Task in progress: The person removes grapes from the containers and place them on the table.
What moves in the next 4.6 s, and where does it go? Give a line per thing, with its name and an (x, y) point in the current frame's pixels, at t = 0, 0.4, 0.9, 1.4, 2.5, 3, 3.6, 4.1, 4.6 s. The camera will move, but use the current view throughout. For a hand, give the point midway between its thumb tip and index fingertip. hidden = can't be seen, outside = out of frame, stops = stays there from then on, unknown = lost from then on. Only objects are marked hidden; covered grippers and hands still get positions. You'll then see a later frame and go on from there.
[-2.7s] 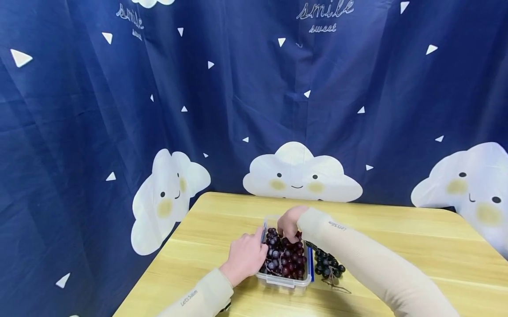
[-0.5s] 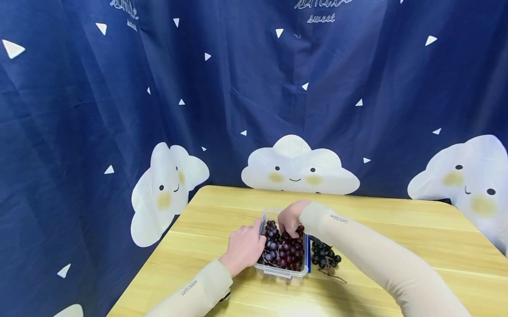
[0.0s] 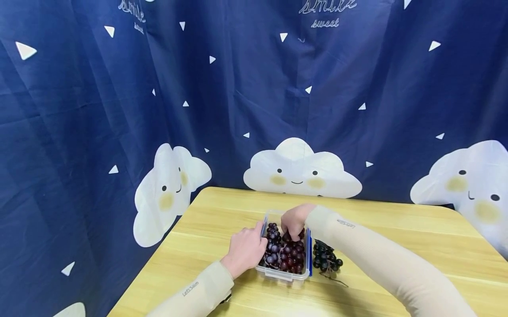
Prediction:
bunch of red grapes: (293, 254) (293, 253) (294, 253) (294, 253) (294, 250) (294, 247) (296, 241) (299, 228) (314, 216)
right hand: (292, 239) (293, 240) (290, 241) (295, 239) (296, 232) (297, 228) (303, 223) (305, 212) (319, 199)

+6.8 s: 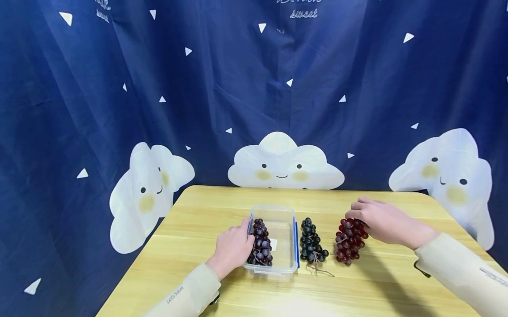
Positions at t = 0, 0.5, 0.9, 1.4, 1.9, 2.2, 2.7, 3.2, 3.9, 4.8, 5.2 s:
right hand: (356, 221) (345, 215) (340, 214) (336, 215) (336, 216) (336, 213) (332, 222) (334, 228) (334, 229) (337, 235) (337, 238)

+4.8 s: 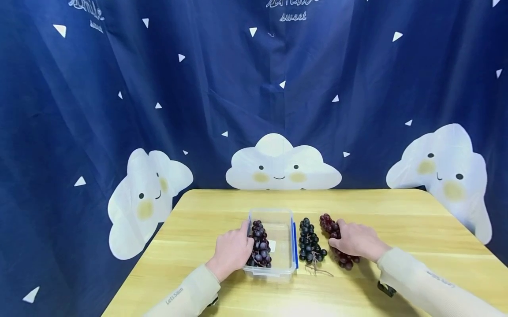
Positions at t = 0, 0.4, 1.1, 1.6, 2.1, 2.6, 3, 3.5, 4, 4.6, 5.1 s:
right hand: (334, 234) (335, 237) (334, 231) (331, 230) (325, 223) (303, 219) (285, 216) (269, 216) (261, 225) (255, 230) (257, 232)

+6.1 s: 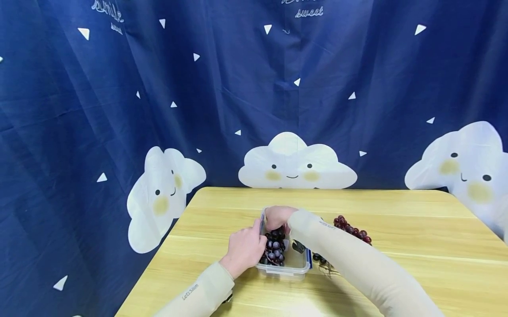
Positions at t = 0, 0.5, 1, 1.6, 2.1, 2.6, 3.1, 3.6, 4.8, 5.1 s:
bunch of dark purple grapes: (275, 245) (276, 245) (276, 245) (277, 245) (278, 244) (278, 244) (281, 241) (286, 236) (296, 218) (303, 216)
right hand: (268, 228) (270, 230) (272, 231) (276, 231) (276, 230) (278, 226) (279, 223) (281, 215) (289, 199) (298, 197)

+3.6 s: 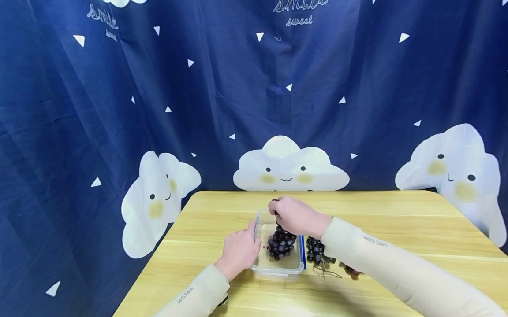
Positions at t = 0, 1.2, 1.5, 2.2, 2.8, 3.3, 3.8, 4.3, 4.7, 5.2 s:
bunch of dark purple grapes: (280, 237) (289, 218) (296, 216) (321, 215) (351, 213) (373, 219) (386, 229) (394, 238) (394, 243) (388, 240)
right hand: (275, 216) (282, 200) (291, 198) (317, 195) (347, 194) (369, 199) (383, 209) (390, 218) (391, 224) (381, 217)

